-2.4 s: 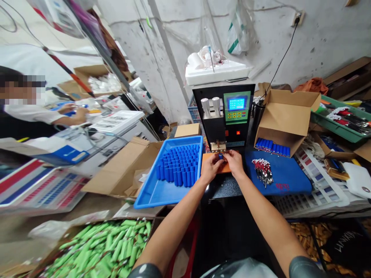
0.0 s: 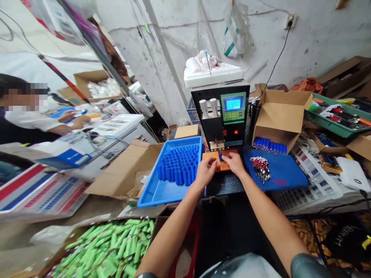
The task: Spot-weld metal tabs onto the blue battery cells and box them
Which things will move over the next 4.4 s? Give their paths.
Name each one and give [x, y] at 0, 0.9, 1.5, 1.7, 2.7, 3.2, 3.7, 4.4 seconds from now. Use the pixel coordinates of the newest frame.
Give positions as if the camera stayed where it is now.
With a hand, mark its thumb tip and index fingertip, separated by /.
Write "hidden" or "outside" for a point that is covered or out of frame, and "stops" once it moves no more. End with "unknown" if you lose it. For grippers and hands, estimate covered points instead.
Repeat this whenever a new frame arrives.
left hand: [218, 162]/[219, 160] [221, 164]/[221, 165] [222, 166]/[222, 167] [222, 166]/[222, 168] [223, 161]/[222, 160] stops

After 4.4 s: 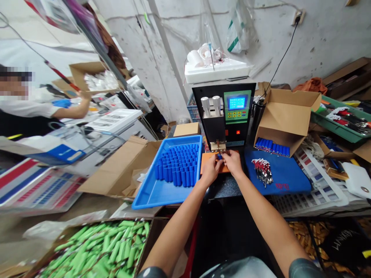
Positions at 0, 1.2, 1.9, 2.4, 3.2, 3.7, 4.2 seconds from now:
blue battery cell: [220, 157] [220, 157] [221, 157] [276, 145] [273, 147] hidden hidden
left hand: [222, 160]/[221, 159] [221, 160]/[221, 159] [224, 163]/[224, 157] [226, 166]/[225, 161] stops

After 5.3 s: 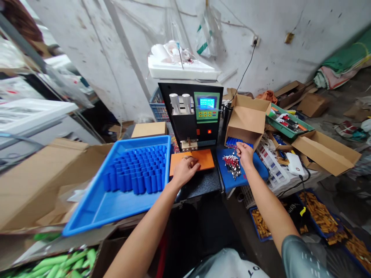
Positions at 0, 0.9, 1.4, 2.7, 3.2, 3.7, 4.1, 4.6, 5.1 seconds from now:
blue battery cell: hidden hidden hidden [184, 158] [191, 156] stops
wire lead with metal tabs: [236, 150] [200, 160] [181, 175] [203, 169] [202, 155] [194, 152] stops
left hand: [198, 163]/[197, 161] [194, 169]/[195, 170] [175, 176]/[175, 179] [186, 159]/[185, 156] [194, 159]/[194, 156] stops
right hand: [236, 143]/[236, 145] [200, 159]/[201, 160] [183, 172]/[187, 175] [205, 167]/[206, 171] [202, 153]/[203, 156] [194, 151]/[193, 153] stops

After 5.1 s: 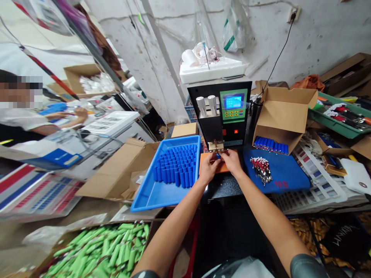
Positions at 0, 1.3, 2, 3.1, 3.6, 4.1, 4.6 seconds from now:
wire lead with metal tabs: [220, 154] [221, 155] [220, 162] [225, 158] [225, 158] [224, 157] [221, 155]
left hand: [221, 160]/[221, 154] [222, 160]/[221, 156] [220, 164]/[219, 168] [221, 166]/[225, 158] [221, 161]/[221, 161] [221, 161]/[221, 159] [220, 160]/[221, 155]
right hand: [219, 152]/[219, 154] [221, 158]/[222, 160] [221, 159]/[223, 161] [227, 156]/[228, 160] [228, 155]/[229, 158] [227, 154]/[227, 157] [222, 152]/[223, 156]

